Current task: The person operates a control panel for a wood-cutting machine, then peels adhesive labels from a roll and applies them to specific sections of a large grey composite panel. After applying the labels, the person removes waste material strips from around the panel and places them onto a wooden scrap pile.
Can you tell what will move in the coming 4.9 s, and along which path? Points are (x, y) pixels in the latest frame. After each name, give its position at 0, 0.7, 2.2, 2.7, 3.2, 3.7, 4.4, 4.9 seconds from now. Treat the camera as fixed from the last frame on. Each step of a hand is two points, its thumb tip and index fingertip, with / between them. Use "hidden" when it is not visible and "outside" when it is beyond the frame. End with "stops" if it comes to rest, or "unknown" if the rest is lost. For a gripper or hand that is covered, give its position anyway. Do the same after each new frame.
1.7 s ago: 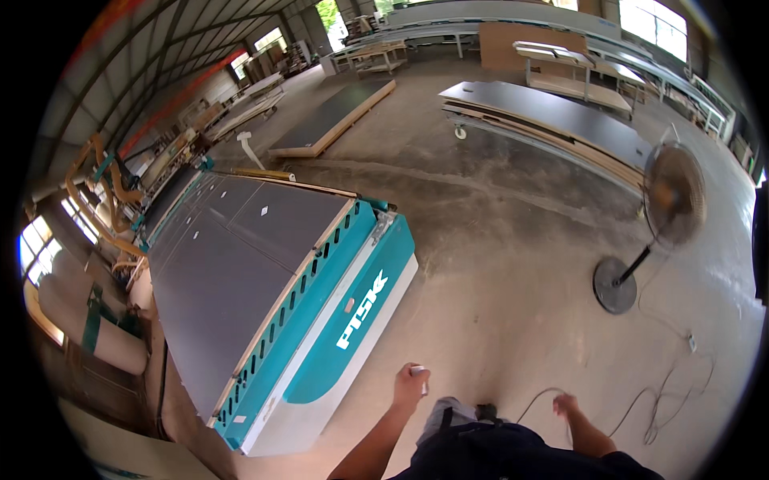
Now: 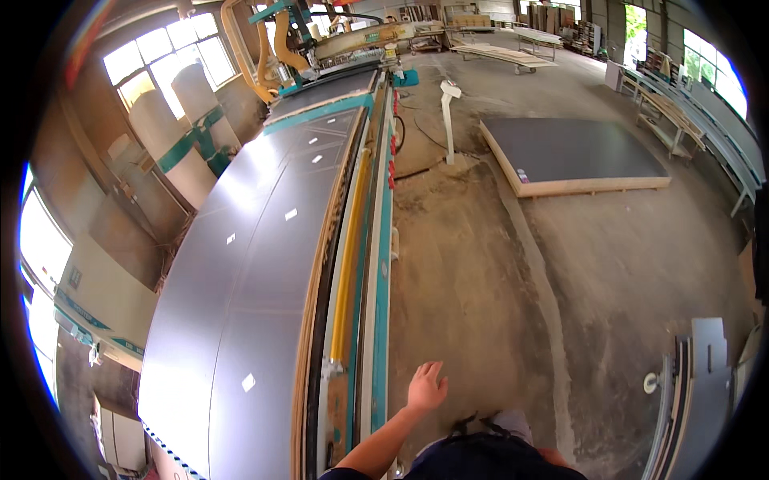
grey cut-out frame offcut with diagonal brace: (327, 133) (327, 133) (322, 117) (319, 113) (316, 92) (337, 81) (384, 78) (467, 23)
long thin wood strip: hidden hidden (319, 194) (321, 187) (303, 141) (280, 131) (333, 73) (364, 47)
left hand: (442, 378)/(438, 364) (413, 230)/(415, 233) (339, 194)/(348, 197) (338, 187)/(344, 193) (318, 149)/(318, 154) (287, 139)/(283, 141) (245, 92)/(235, 95) (359, 45)/(363, 43)
right hand: (539, 453)/(535, 454) (517, 199)/(516, 199) (353, 116)/(355, 111) (344, 105)/(349, 108) (350, 98)/(350, 104) (389, 99)/(385, 102) (445, 89)/(441, 94) (529, 77)/(525, 77)

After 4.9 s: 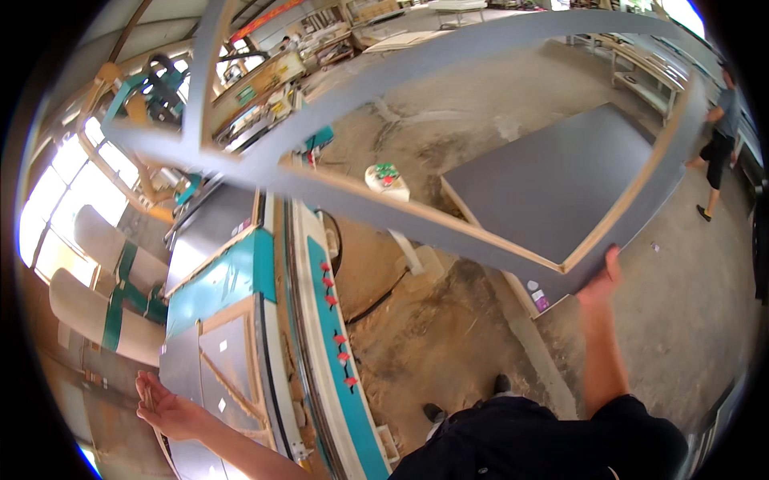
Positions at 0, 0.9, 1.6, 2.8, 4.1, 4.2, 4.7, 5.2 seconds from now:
grey cut-out frame offcut with diagonal brace: (396, 84) (537, 27) (479, 68) (485, 57) (533, 52) (535, 51) (543, 46) (544, 30)
long thin wood strip: (148, 394) (237, 154) (272, 80) hidden (466, 10) (472, 9) (497, 6) (505, 4)
left hand: (140, 410)/(139, 389) (227, 161)/(223, 145) (270, 78)/(263, 73) (375, 18)/(374, 17) (467, 8)/(469, 8) (475, 7)/(477, 8) (503, 6)/(505, 6) (511, 4)/(513, 4)
right hand: (617, 249)/(597, 233) (607, 121)/(603, 117) (507, 88)/(508, 90) (487, 63)/(489, 65) (530, 53)/(533, 53) (530, 52)/(534, 53) (541, 46)/(544, 47) (545, 31)/(548, 31)

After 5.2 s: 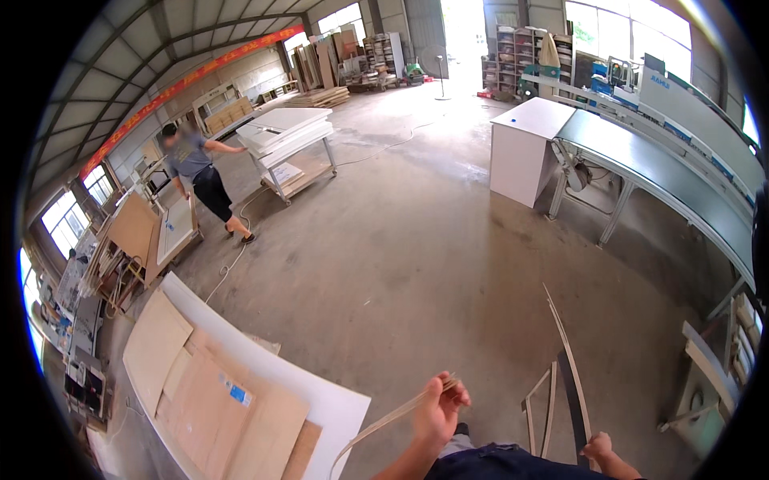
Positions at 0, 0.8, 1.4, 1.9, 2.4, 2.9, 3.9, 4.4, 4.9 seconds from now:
grey cut-out frame offcut with diagonal brace: (565, 390) (500, 219) (461, 163) (435, 132) (420, 112) (395, 101) (365, 95) (355, 94) (346, 94)
long thin wood strip: (379, 425) (392, 187) (382, 129) (371, 119) (360, 101) (343, 99) (320, 97) (303, 92) (292, 85)
left hand: (432, 383)/(447, 376) (406, 166)/(413, 165) (395, 118)/(399, 119) (376, 112)/(380, 111) (372, 94)/(375, 94) (355, 100)/(358, 100) (334, 97)/(330, 100) (317, 89)/(314, 90) (306, 84)/(304, 84)
right hand: (582, 452)/(590, 448) (525, 233)/(531, 234) (477, 170)/(480, 172) (447, 132)/(451, 134) (426, 112)/(428, 114) (403, 98)/(404, 100) (372, 92)/(373, 92) (360, 92)/(361, 92) (350, 91)/(351, 91)

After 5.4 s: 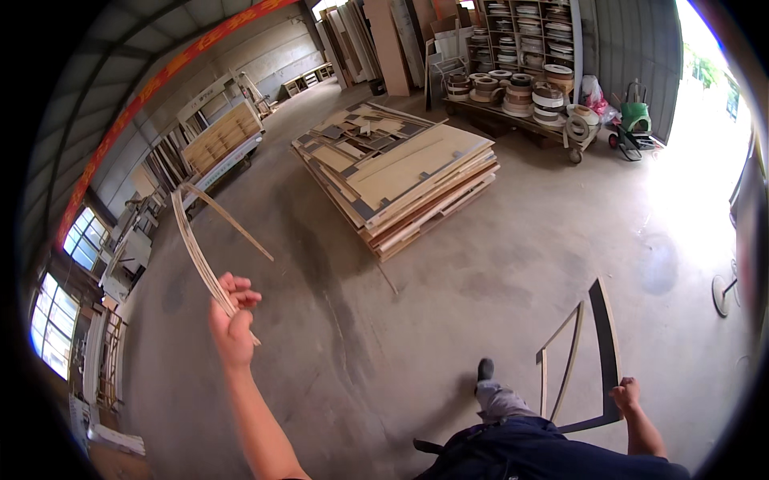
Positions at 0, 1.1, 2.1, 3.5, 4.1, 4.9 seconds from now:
grey cut-out frame offcut with diagonal brace: (577, 358) (553, 202) (563, 136) (417, 54) (375, 75) (350, 108)
long thin wood strip: (180, 210) (316, 52) (406, 171) (397, 157) stops
left hand: (245, 314)/(233, 273) (361, 73)/(359, 67) (450, 138)/(452, 140) (429, 105)/(429, 109) (421, 115)/(423, 115) (425, 92)/(426, 95)
right hand: (612, 392)/(618, 390) (578, 218)/(581, 222) (582, 139)/(585, 139) (450, 48)/(448, 49) (395, 61)/(393, 63) (349, 88)/(348, 90)

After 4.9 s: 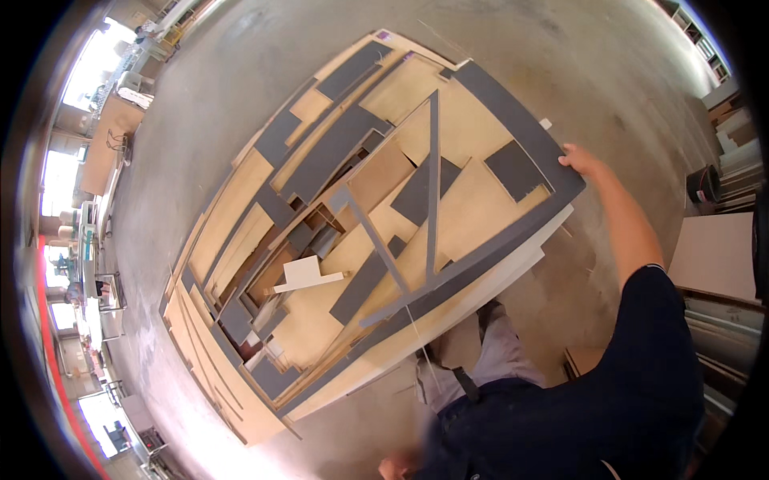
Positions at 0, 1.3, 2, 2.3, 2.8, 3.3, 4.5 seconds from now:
grey cut-out frame offcut with diagonal brace: (434, 198) (459, 207) (447, 184) (447, 184) (447, 184) (448, 177) (472, 198)
left hand: (400, 459)/(396, 454) (458, 423)/(449, 419) (426, 314)/(410, 301) (428, 328)/(422, 316) (433, 341)/(414, 339) (442, 382)/(430, 382) (456, 363)/(445, 361)
right hand: (560, 161)/(560, 150) (497, 257)/(494, 249) (502, 267)/(489, 251) (504, 262)/(489, 249) (504, 264)/(489, 251) (486, 223)/(495, 224) (515, 236)/(520, 249)

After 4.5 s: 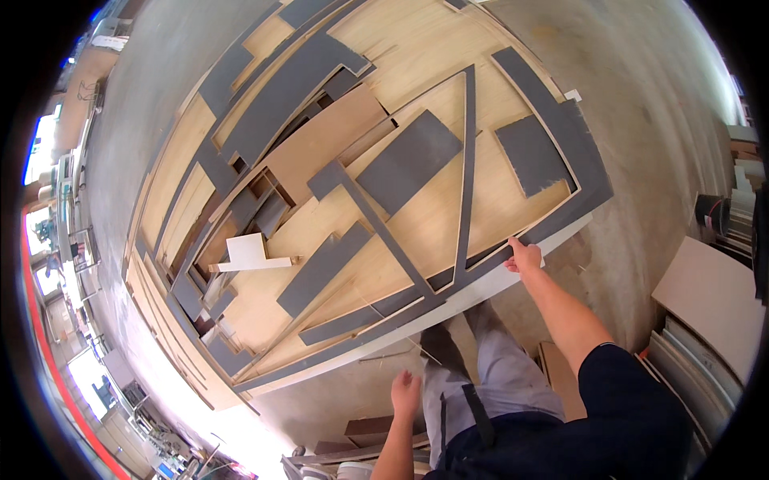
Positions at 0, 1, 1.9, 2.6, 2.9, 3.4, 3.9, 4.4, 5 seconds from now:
grey cut-out frame offcut with diagonal brace: (466, 180) (474, 173) (474, 183) (395, 163) (378, 157) (386, 148) (366, 170) (368, 187) (370, 211)
grey offcut of two linked rectangles: (322, 270) (322, 270) (315, 286) (241, 387) (239, 404) (259, 417) (282, 423) (287, 411) (290, 413)
left hand: (416, 379)/(405, 371) (414, 376)/(399, 368) (341, 279)/(332, 250) (266, 387)/(257, 368) (261, 405)/(251, 386) (279, 419)/(267, 400) (303, 427)/(292, 408) (307, 411)/(296, 394) (311, 417)/(301, 397)
right hand: (513, 238)/(515, 254) (514, 232)/(515, 244) (559, 217)/(548, 222) (457, 207)/(451, 211) (429, 194)/(429, 199) (448, 188)/(453, 197) (434, 205)/(441, 217) (437, 226)/(445, 239) (436, 264)/(452, 271)

